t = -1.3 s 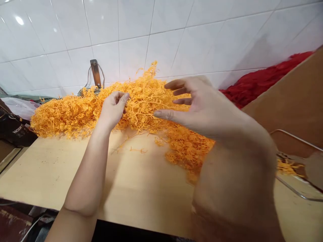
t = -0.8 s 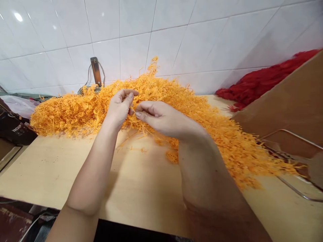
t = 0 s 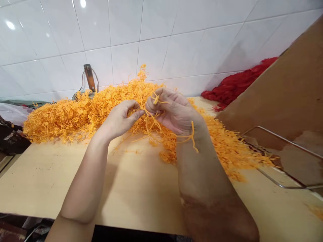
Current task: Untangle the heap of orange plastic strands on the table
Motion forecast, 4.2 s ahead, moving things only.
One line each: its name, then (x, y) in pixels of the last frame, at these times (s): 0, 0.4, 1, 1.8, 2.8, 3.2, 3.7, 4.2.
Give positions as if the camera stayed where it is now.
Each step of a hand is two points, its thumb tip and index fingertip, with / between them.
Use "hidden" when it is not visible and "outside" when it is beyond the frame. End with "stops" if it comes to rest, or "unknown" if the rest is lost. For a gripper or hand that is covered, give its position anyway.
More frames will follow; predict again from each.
short branching orange plastic strand: (153, 113) (146, 111) (164, 112) (183, 114) (158, 100) (151, 101) (148, 104) (149, 106)
left hand: (144, 111)/(137, 117) (133, 102)/(128, 109) (154, 112)/(140, 124) (154, 108)/(143, 118) (143, 104)/(138, 104) (140, 101)/(137, 105) (141, 103)/(141, 103) (143, 102)/(142, 101)
right hand: (158, 94)/(156, 102) (129, 116)/(139, 116) (153, 86)/(165, 100) (182, 91)/(175, 106) (140, 104)/(153, 98) (138, 104)/(150, 98) (141, 104)/(146, 99) (137, 103)/(143, 110)

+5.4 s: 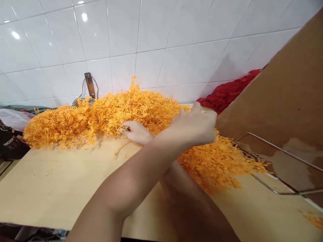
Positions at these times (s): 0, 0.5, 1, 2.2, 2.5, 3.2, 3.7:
heap of orange plastic strands: (141, 113) (141, 113) (141, 113) (132, 115) (124, 113) (127, 110) (127, 110)
long tangled orange plastic strand: hidden hidden hidden (88, 163) (71, 153) (133, 135) (136, 127)
left hand: (203, 126)/(210, 120) (126, 107)/(126, 107) (132, 112)/(127, 105) (74, 135)/(74, 133) (60, 137)/(62, 132) (128, 122)/(133, 112) (127, 113)/(129, 105)
right hand: (121, 130)/(122, 133) (115, 131)/(116, 133) unknown

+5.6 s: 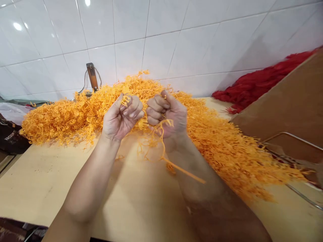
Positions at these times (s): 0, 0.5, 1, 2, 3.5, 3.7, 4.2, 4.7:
long tangled orange plastic strand: (154, 134) (156, 141) (157, 147) (150, 128) (155, 145) (159, 139) (158, 137) (155, 137)
left hand: (133, 92)/(142, 109) (199, 108)/(184, 112) (165, 87)/(163, 88) (143, 104)/(133, 115) (151, 110)/(153, 109) (138, 110)/(132, 118) (140, 115)/(135, 118) (135, 101)/(136, 101)

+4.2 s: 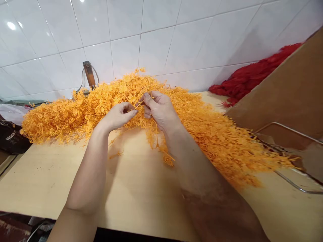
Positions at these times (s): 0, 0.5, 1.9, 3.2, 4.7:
long tangled orange plastic strand: (154, 131) (151, 131) (150, 124) (160, 127) (135, 135)
left hand: (136, 111)/(132, 114) (131, 98)/(132, 98) (126, 93)/(128, 97) (124, 99)/(125, 100) (131, 103)/(135, 99)
right hand: (140, 89)/(145, 100) (133, 99)/(141, 103) (141, 88)/(143, 96) (178, 80)/(178, 98) (128, 104)/(136, 107)

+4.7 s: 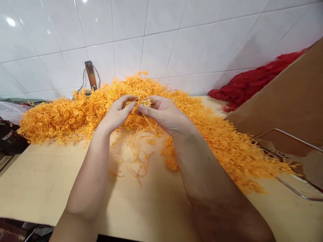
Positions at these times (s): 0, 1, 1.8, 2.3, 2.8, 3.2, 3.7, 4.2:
long tangled orange plastic strand: (139, 138) (138, 147) (148, 144) (147, 145) (141, 140) (141, 137) (140, 135) (128, 136)
left hand: (136, 104)/(139, 101) (125, 88)/(129, 109) (135, 100)/(129, 108) (132, 94)/(126, 107) unknown
right hand: (134, 106)/(141, 109) (149, 94)/(164, 107) (136, 113)/(134, 115) (128, 107)/(137, 111) (128, 112)/(150, 122) (137, 101)/(141, 106) (134, 97)/(141, 105) (123, 109)/(139, 119)

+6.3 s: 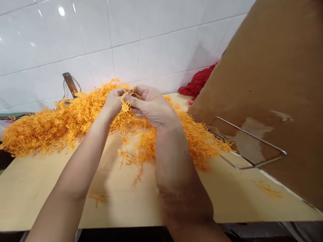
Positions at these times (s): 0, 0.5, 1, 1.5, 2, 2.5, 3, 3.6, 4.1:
long tangled orange plastic strand: (129, 128) (119, 129) (116, 130) (122, 129) (123, 129) (119, 123) (113, 129) (121, 128) hidden
right hand: (117, 96)/(126, 97) (110, 100)/(120, 103) (109, 97)/(119, 105) (117, 96)/(124, 103) (125, 98)/(128, 102) (112, 98)/(125, 103) (105, 108)/(115, 111) (125, 96)/(131, 99) unknown

